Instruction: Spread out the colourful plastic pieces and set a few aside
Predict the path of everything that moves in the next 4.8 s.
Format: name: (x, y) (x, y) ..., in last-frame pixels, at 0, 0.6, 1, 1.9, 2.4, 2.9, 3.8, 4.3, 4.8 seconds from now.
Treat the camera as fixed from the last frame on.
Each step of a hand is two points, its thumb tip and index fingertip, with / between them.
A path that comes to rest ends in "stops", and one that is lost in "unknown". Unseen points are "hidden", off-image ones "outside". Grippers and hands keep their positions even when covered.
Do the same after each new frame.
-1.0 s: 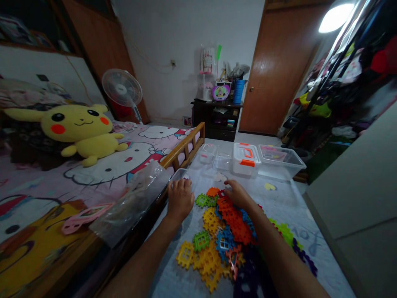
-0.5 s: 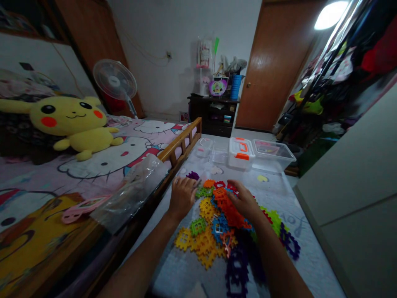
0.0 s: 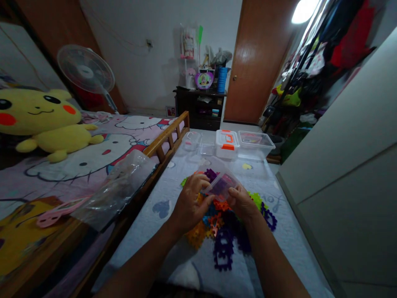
small clear plastic tub: (217, 180) (212, 191) (217, 191) (230, 190) (203, 175) (185, 154) (184, 149) stops
bunch of purple plastic pieces: (216, 181) (210, 192) (210, 194) (200, 207) stops
left hand: (213, 196)/(210, 189) (192, 182)/(204, 179) (197, 188)/(196, 183) (208, 186)/(210, 182) (194, 178)/(192, 173) (180, 159)/(178, 158) (179, 150)/(178, 150) (179, 149)/(178, 149) unknown
right hand: (228, 188)/(220, 177) (213, 194)/(224, 171) (217, 191)/(228, 170) (246, 187)/(235, 171) (232, 186)/(232, 174) (219, 178)/(218, 169) (216, 180)/(213, 174) (216, 181)/(213, 176) (224, 179)/(223, 173)

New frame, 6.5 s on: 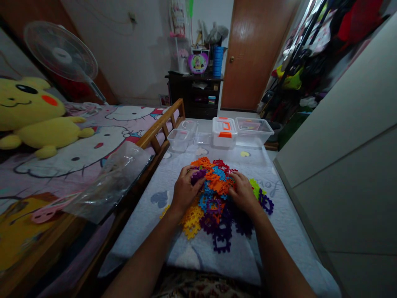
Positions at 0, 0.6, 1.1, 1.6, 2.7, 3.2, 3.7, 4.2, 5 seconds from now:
left hand: (203, 177)/(202, 173) (218, 197)/(215, 175) (206, 200)/(204, 178) (212, 187)/(213, 169) (203, 193)/(200, 165) (204, 185)/(203, 164) (210, 175)/(209, 165) (212, 167)/(210, 165) (198, 230)/(199, 190)
right hand: (231, 188)/(227, 175) (225, 195)/(230, 173) (218, 198)/(221, 173) (223, 190)/(223, 173) (209, 179)/(210, 165) (211, 184)/(205, 167) (246, 201)/(245, 184) (237, 224)/(237, 191) (231, 214)/(230, 185)

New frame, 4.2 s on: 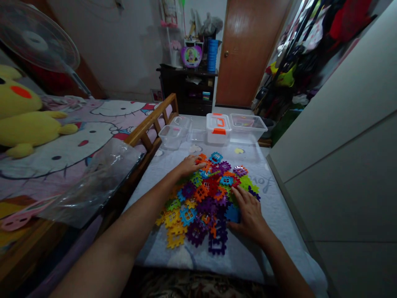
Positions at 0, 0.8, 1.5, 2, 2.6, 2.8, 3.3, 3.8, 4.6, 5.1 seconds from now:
pile of colourful plastic pieces: (208, 199) (208, 195) (208, 195) (210, 194) (210, 188) (210, 188) (208, 188) (205, 189) (204, 194) (202, 193)
left hand: (206, 165)/(204, 163) (191, 229)/(192, 189) (199, 217)/(196, 183) (204, 200)/(203, 174) (230, 209)/(236, 184) (245, 251)/(250, 219) (230, 242)/(234, 232) (209, 243)/(211, 212) (188, 217)/(172, 190) (188, 230)/(184, 198)
right hand: (231, 221)/(230, 188) (225, 211)/(224, 183) (213, 204)/(211, 176) (208, 191)/(211, 168) (241, 185)/(241, 178) (247, 184)/(247, 177) (233, 185)/(240, 173) (224, 187)/(227, 176) (193, 175)/(194, 172) (197, 161)/(202, 157)

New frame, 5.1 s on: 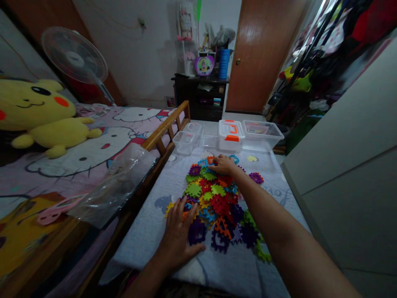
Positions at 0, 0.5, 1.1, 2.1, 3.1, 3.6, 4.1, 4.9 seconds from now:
pile of colourful plastic pieces: (214, 201) (216, 206) (216, 205) (218, 207) (218, 212) (223, 212) (221, 214) (215, 209)
solid light blue gear piece: hidden hidden hidden hidden hidden (285, 229) (285, 229) (266, 220)
left hand: (199, 240)/(196, 206) (192, 216)/(190, 193) (195, 220)/(186, 195) (188, 206)/(182, 185) (211, 170)/(210, 163) (219, 191)/(224, 188) unknown
right hand: (209, 168)/(214, 163) (220, 189)/(222, 181) (206, 174)/(207, 167) (237, 193)/(230, 193) (220, 183)/(215, 180) (258, 180)/(258, 176) (227, 184)/(223, 177) (256, 220)/(264, 203)

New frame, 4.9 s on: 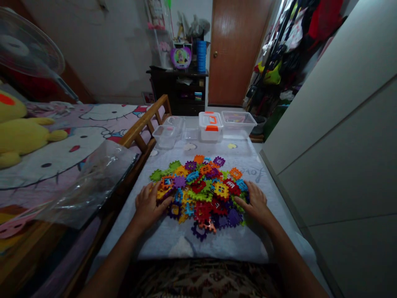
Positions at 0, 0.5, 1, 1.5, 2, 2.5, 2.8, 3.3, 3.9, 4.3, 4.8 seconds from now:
solid light blue gear piece: (244, 195) (238, 188) (244, 192) (245, 191) (246, 196) (251, 176) (249, 182) (247, 180) (246, 174) (252, 174) hidden
light blue window gear piece: hidden (229, 180) (229, 180) (229, 180) (229, 180) (229, 180) (229, 180) (229, 180) (229, 180) (230, 179) (241, 166)
left hand: (168, 196)/(161, 182) (176, 198)/(170, 182) (170, 178)/(170, 173) (179, 167)/(178, 162) (206, 159)/(207, 157) (207, 167)/(207, 166) (198, 165)/(197, 157) (165, 168)/(167, 168) (165, 172)/(166, 170) stops
right hand: (236, 197)/(243, 182) (231, 191)/(230, 177) (249, 194)/(249, 183) (248, 199)/(247, 188) (251, 195)/(248, 193) (254, 176)/(251, 175) (249, 187)/(246, 177) (244, 185)/(244, 173) (240, 175)/(242, 170) (232, 184)/(231, 179) (242, 166)/(238, 165)

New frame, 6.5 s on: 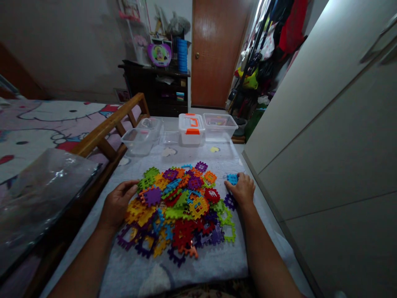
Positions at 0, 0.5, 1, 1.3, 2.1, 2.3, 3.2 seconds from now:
light blue window gear piece: (233, 179) (233, 178) (230, 160) stops
right hand: (227, 181)/(237, 177) (230, 180)/(238, 175) (227, 163)/(236, 157) (227, 163)/(238, 162) (228, 165)/(238, 164) (228, 165)/(238, 164) (202, 161)/(198, 158)

